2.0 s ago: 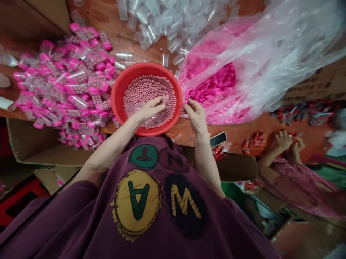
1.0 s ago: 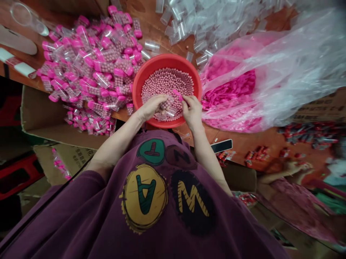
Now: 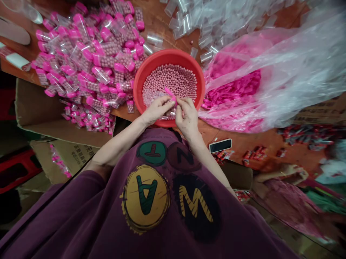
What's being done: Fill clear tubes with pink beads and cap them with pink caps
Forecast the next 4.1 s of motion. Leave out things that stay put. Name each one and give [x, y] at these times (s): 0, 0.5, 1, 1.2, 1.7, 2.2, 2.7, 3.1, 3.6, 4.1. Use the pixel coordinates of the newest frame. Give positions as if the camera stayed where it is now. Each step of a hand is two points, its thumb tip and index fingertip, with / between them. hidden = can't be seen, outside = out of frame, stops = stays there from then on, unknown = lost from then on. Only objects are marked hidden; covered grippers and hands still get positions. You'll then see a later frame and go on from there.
clear tube of pink beads: [169, 103] [170, 105] [176, 107] [175, 106] [170, 115] hidden hidden hidden hidden hidden
pink cap: [172, 97] [177, 98] [178, 101] [176, 100] [171, 110] hidden hidden hidden hidden hidden
clear tube of pink beads: hidden hidden hidden hidden hidden hidden [171, 99] [170, 86] [180, 92] [166, 91]
left hand: [180, 99]/[174, 104] [179, 94]/[175, 104] [179, 106]/[178, 102] [178, 103]/[179, 106] [170, 111]/[171, 115] [119, 67]/[112, 59] [158, 94]/[159, 96] [168, 91]/[171, 94] [186, 98]/[187, 92] [165, 92]/[166, 89]
right hand: [178, 104]/[171, 100] [174, 105]/[174, 90] [170, 110]/[174, 94] [169, 108]/[174, 94] [165, 116]/[168, 111] [161, 97]/[161, 94] [174, 97]/[175, 96] [205, 108]/[200, 107] [204, 101]/[204, 100] [202, 106]/[201, 103]

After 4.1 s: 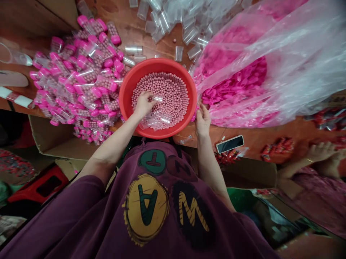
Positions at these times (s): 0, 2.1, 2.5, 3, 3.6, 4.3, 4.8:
clear tube of pink beads: [157, 99] [168, 96] [160, 99] [156, 104] [159, 107] [161, 110] [163, 111]
pink cap: [198, 106] [184, 121] [183, 111] [180, 91] [169, 108] [166, 105] [165, 107]
left hand: [156, 101]/[157, 97] [174, 94]/[172, 94] [168, 101]/[167, 95] [162, 102]/[163, 97] [162, 102]/[161, 101] [168, 108]/[166, 106] [168, 106]/[166, 107]
right hand: [198, 108]/[198, 103] [182, 124]/[184, 117] [180, 114]/[183, 106] [173, 94]/[177, 84] [169, 106]/[174, 100] [165, 109]/[165, 102] [166, 111]/[163, 106]

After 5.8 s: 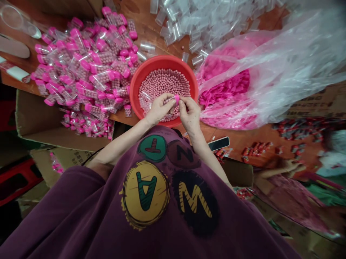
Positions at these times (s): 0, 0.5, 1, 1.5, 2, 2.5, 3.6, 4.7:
clear tube of pink beads: hidden hidden hidden hidden hidden hidden [175, 99] [166, 89]
left hand: [180, 98]/[176, 100] [177, 106]/[174, 102] [175, 99]/[174, 100] [176, 102]/[175, 100] [176, 103]/[175, 104] [120, 70]/[116, 66] [167, 99]/[174, 98] [166, 93]/[169, 92]
right hand: [179, 100]/[173, 99] [178, 106]/[174, 100] [173, 105]/[169, 97] [167, 109]/[173, 94] [165, 113]/[169, 98] [172, 106]/[171, 102] [173, 100]/[175, 97] [208, 103]/[207, 99]

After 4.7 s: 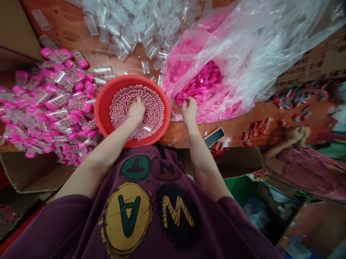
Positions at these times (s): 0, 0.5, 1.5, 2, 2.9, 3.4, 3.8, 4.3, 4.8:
clear tube of pink beads: [139, 101] [145, 109] [133, 105] [141, 101] [133, 116] [129, 123] [133, 127] [134, 125] [131, 130]
pink cap: [187, 101] [188, 101] [175, 123] [174, 127] [160, 112] [128, 119] [130, 120] [130, 117] [130, 123]
left hand: [140, 106]/[144, 102] [149, 114]/[150, 104] [136, 109]/[137, 108] [149, 103]/[149, 102] [135, 117]/[140, 114] [124, 114]/[133, 117] [132, 118]/[135, 123] [131, 118]/[136, 120] [131, 121]/[131, 128]
right hand: [186, 102]/[184, 98] [184, 99]/[187, 97] [173, 123]/[176, 121] [172, 127]/[175, 126] [158, 116]/[159, 107] [127, 122]/[127, 114] [130, 121]/[129, 118] [131, 118]/[130, 112] [132, 123]/[130, 122]

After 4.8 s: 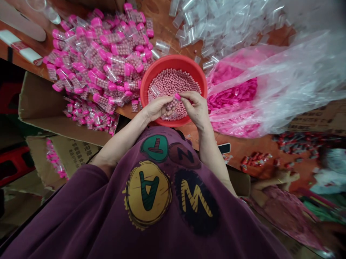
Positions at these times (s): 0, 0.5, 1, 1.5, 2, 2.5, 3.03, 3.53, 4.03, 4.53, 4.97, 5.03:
pink cap: [177, 96] [180, 93] [179, 97] [177, 97] [176, 100] [174, 101] [171, 100] hidden hidden hidden hidden hidden
left hand: [176, 96]/[174, 102] [177, 96]/[176, 99] [181, 97]/[178, 103] [182, 96]/[178, 100] [181, 100]/[176, 106] [176, 104]/[177, 103] [172, 103]/[172, 102] [131, 63]/[121, 51] [161, 103]/[165, 104] [163, 95]/[168, 90] [168, 96]/[168, 98] [167, 97]/[168, 99]
right hand: [180, 97]/[176, 96] [183, 93]/[179, 92] [181, 98]/[176, 98] [181, 101]/[180, 93] [166, 112]/[174, 98] [169, 108]/[173, 98] [168, 104]/[168, 99] [173, 106]/[171, 98] [170, 105]/[170, 101] [170, 98]/[168, 93] stops

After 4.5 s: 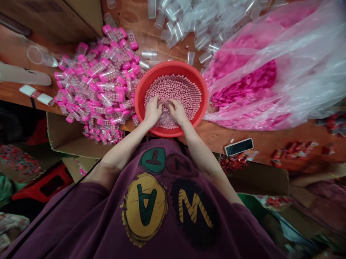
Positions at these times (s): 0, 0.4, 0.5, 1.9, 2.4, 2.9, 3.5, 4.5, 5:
clear tube of pink beads: [165, 104] [169, 101] [169, 103] [178, 104] [175, 108] [166, 110] [168, 112] [169, 102] [176, 101]
pink cap: hidden hidden hidden [223, 108] [191, 101] [179, 102] [172, 107] [174, 100] [181, 94]
left hand: [160, 105]/[164, 97] [165, 104]/[167, 105] [165, 105]/[167, 105] [179, 110]/[180, 102] [183, 112]/[179, 104] [167, 112]/[169, 107] [174, 110]/[170, 109] [174, 99]/[171, 96] [185, 99]/[182, 93]
right hand: [169, 105]/[165, 100] [170, 105]/[166, 101] [170, 106]/[166, 101] [223, 108]/[220, 105] [191, 105]/[189, 96] [178, 106]/[177, 99] [175, 109]/[172, 105] [178, 109]/[177, 94] [171, 112]/[179, 86]

